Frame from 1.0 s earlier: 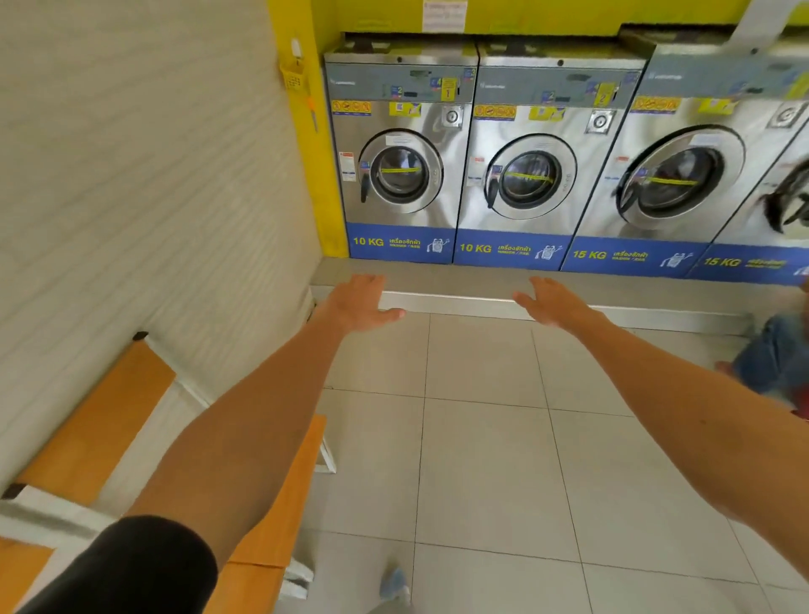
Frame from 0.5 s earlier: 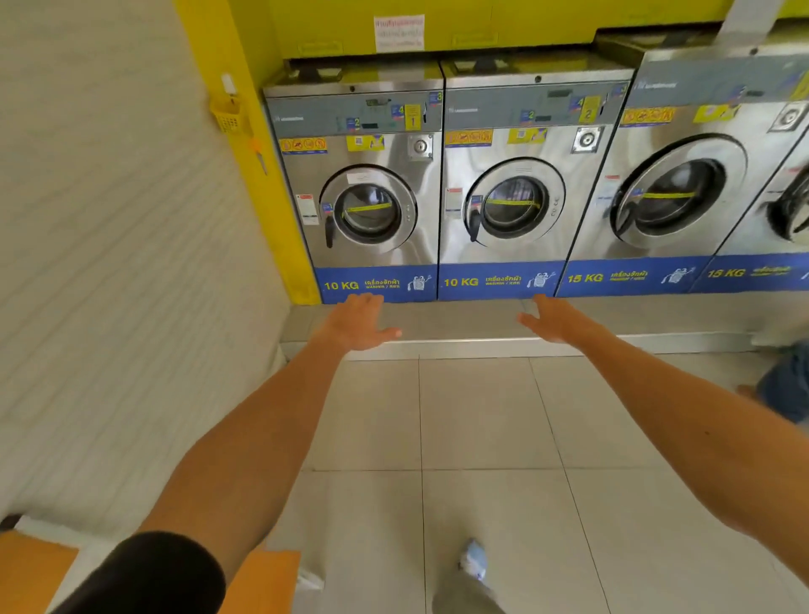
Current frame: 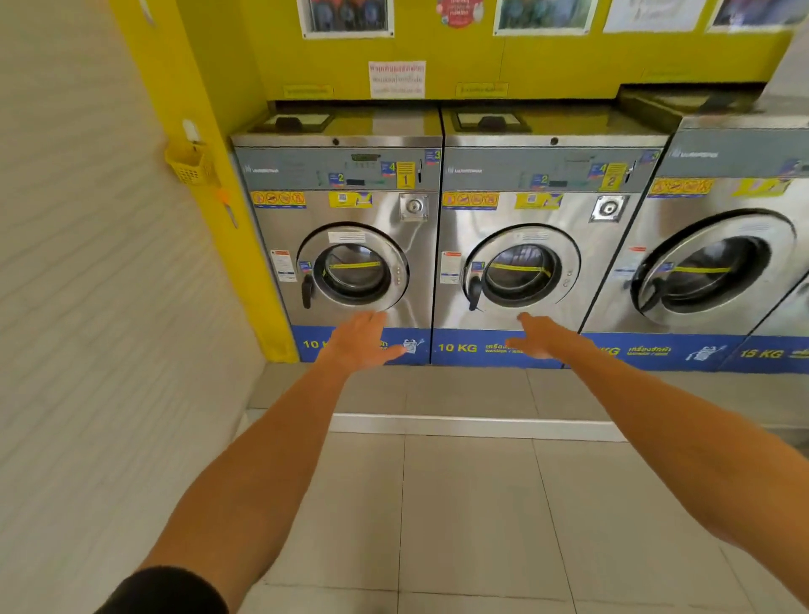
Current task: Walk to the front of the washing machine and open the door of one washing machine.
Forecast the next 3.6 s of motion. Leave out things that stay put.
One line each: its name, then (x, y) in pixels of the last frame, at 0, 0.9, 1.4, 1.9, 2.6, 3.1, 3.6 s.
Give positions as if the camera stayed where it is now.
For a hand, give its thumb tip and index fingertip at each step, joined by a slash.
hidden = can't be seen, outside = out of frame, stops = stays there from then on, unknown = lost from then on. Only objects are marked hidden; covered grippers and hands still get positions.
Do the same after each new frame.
round steel washing machine door: (522, 272) (522, 272) (522, 272) (527, 270) (531, 277) (532, 288) (551, 300)
left hand: (404, 350)/(380, 325) (417, 246)/(415, 226) (438, 230)/(435, 211) (438, 252)/(438, 226) (433, 269)/(438, 240) (442, 257)/(453, 229) (447, 258)/(455, 230)
right hand: (508, 341)/(525, 315) (470, 268)/(482, 258) (476, 266)/(485, 265) (468, 283)/(479, 283) (477, 301)/(486, 299) (500, 324)/(506, 319) (540, 343)/(543, 339)

